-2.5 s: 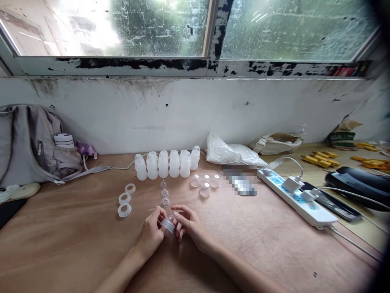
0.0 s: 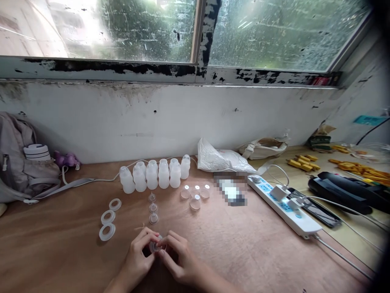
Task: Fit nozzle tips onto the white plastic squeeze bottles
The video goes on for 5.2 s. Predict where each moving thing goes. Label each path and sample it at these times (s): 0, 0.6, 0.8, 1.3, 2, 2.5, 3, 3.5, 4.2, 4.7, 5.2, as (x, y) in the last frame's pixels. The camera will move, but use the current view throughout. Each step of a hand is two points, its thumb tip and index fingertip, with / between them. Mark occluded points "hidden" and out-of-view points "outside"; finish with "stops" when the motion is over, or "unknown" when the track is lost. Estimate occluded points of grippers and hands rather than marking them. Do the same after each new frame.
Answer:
translucent screw collar with nozzle tip: (155, 245) (155, 242) (154, 242) (149, 237) (149, 237) (148, 235) (147, 234) (143, 226) (149, 227) (150, 230) (148, 230)
white plastic squeeze bottle: hidden hidden hidden (172, 163) (173, 157) (179, 212) (169, 225) (166, 227) (170, 225) (170, 226) (169, 230)
left hand: (160, 248)/(162, 249) (164, 243)/(162, 240) (159, 241)/(158, 236) (152, 232)/(153, 230) (152, 232)/(154, 230) (149, 231)/(152, 222) (143, 229)/(147, 223) (138, 224)/(142, 218) (143, 228)/(146, 222) (146, 232)/(147, 224) (144, 232)/(147, 225)
right hand: (163, 254)/(158, 251) (164, 246)/(160, 242) (163, 242)/(159, 240) (168, 152)/(166, 150) (168, 149)/(169, 145) (177, 202)/(180, 186) (164, 235)/(166, 216) (167, 239)/(169, 219) (173, 234)/(174, 217) (175, 224)/(178, 222) (179, 213)/(182, 234)

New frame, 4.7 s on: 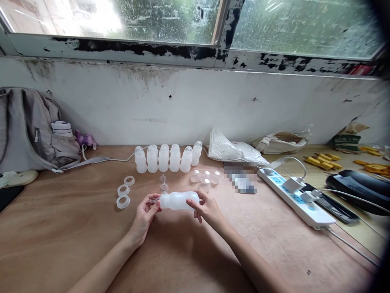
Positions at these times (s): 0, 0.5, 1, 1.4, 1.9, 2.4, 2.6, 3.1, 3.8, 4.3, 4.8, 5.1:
translucent screw collar with nozzle tip: (163, 201) (162, 201) (162, 205) (164, 209) (160, 202) (163, 207) (161, 204) (161, 206) (161, 208) (164, 210) stops
white plastic squeeze bottle: (182, 201) (180, 204) (178, 207) (183, 211) (178, 200) (182, 206) (179, 202) (179, 205) (180, 209) stops
left hand: (160, 201)/(160, 197) (159, 201)/(160, 197) (161, 203)/(159, 197) (164, 216)/(166, 204) (161, 206)/(161, 196) (165, 211)/(164, 200) (163, 206)/(162, 197) (164, 207)/(164, 198) (164, 206)/(168, 201) (168, 215)/(168, 203) (168, 218)/(167, 204) (171, 223)/(169, 205)
right hand: (187, 198)/(188, 199) (191, 191)/(192, 210) (187, 195)/(189, 208) (192, 192)/(192, 215) (192, 199)/(187, 193) (191, 193)/(186, 197) (189, 202)/(184, 193) (185, 204)/(184, 200) (184, 215)/(181, 199) (189, 197)/(184, 201) (188, 201)/(188, 207) (186, 204)/(188, 206)

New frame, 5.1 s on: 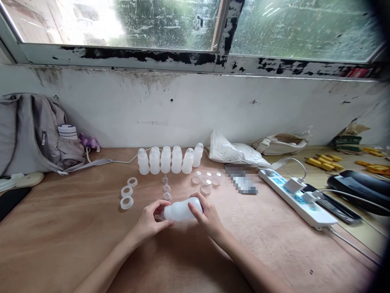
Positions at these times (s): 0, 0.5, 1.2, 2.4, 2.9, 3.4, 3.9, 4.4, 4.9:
translucent screw collar with nozzle tip: (167, 213) (163, 232) hidden (157, 198) (155, 190) (175, 192) (179, 200) (181, 206) (187, 221)
white plastic squeeze bottle: (185, 210) (181, 229) (178, 229) (172, 215) (160, 209) (161, 205) (163, 207) (163, 210) (168, 221)
clear dome cap: (206, 187) (206, 187) (206, 187) (206, 187) (206, 188) (205, 188) (190, 198) (189, 204) (194, 221)
left hand: (174, 223)/(172, 206) (171, 250)/(176, 235) (163, 226)/(165, 225) (168, 216)/(176, 204) (163, 209)/(165, 203) (162, 204)/(161, 195) (164, 205)/(163, 201) (165, 207)/(163, 203) (168, 217)/(165, 216)
right hand: (189, 204)/(190, 206) (184, 237)/(183, 216) (182, 235)/(183, 220) (175, 234)/(169, 219) (205, 192)/(203, 180) (206, 185)/(207, 177) (196, 193)/(196, 195) (191, 197)/(189, 200) (191, 206)/(195, 218)

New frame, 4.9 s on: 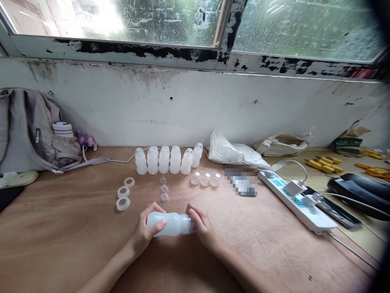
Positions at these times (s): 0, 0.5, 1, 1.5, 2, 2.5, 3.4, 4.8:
translucent screw collar with nozzle tip: (185, 224) (189, 241) (185, 226) (173, 200) (193, 124) (184, 134) hidden hidden
white plastic squeeze bottle: (165, 224) (164, 243) (164, 227) (158, 204) (184, 131) (180, 142) (187, 149) (186, 148)
clear dome cap: (191, 224) (196, 239) (192, 226) (180, 201) (201, 120) (187, 127) hidden (187, 143)
translucent screw collar: (123, 203) (123, 203) (123, 203) (123, 203) (123, 203) (123, 203) (123, 203) (147, 198)
left hand: (164, 220)/(162, 218) (159, 235)/(161, 233) (160, 218)/(161, 218) (150, 201)/(153, 195) (148, 200)/(152, 196) (148, 199)/(154, 196) (153, 201)/(158, 199) (147, 200)/(149, 191)
right hand: (189, 208)/(192, 221) (194, 226)/(192, 240) (190, 210)/(189, 222) (181, 200)/(179, 191) (197, 121)/(199, 113) (185, 127)/(186, 122) (185, 143)/(187, 141) (171, 199)/(169, 192)

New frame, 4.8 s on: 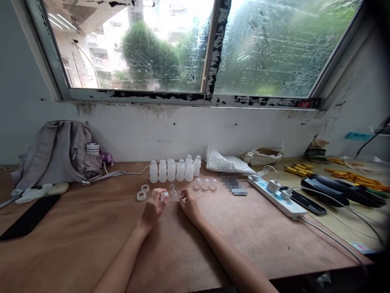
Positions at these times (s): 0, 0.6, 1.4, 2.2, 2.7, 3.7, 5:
translucent screw collar: (164, 196) (174, 201) (171, 201) (163, 206) (166, 205) (168, 201) (171, 204)
clear nozzle tip: (180, 198) (175, 200) (172, 200) (164, 206) (166, 205) (168, 200) (171, 203)
left hand: (164, 197)/(165, 191) (176, 205)/(175, 197) (174, 200)/(174, 196) (164, 202)/(166, 198) (167, 201)/(167, 203) (170, 202)/(169, 199) (173, 205)/(172, 203)
right hand: (181, 198)/(179, 194) (179, 208)/(175, 194) (173, 206)/(171, 196) (169, 200)/(167, 204) (169, 204)/(170, 206) (172, 203)/(170, 201) (174, 202)/(175, 203)

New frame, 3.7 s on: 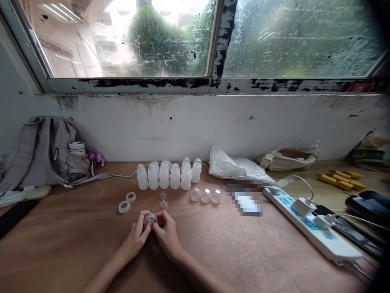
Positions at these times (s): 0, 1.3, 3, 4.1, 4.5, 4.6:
translucent screw collar: (151, 220) (153, 225) (144, 201) (149, 201) (170, 196) (180, 199)
clear nozzle tip: (151, 218) (153, 223) (145, 196) (148, 197) (169, 193) (170, 194)
white plastic squeeze bottle: hidden hidden (173, 167) (180, 209) (183, 217) (182, 219)
left hand: (152, 223)/(153, 217) (155, 228)/(154, 223) (146, 200)/(149, 197) (153, 207)/(152, 195) (168, 199)/(171, 190) (178, 203)/(183, 193)
right hand: (155, 223)/(153, 221) (156, 223)/(157, 226) (169, 164)/(171, 164) (185, 214)/(179, 206) (183, 229)/(183, 214) (182, 232)/(182, 216)

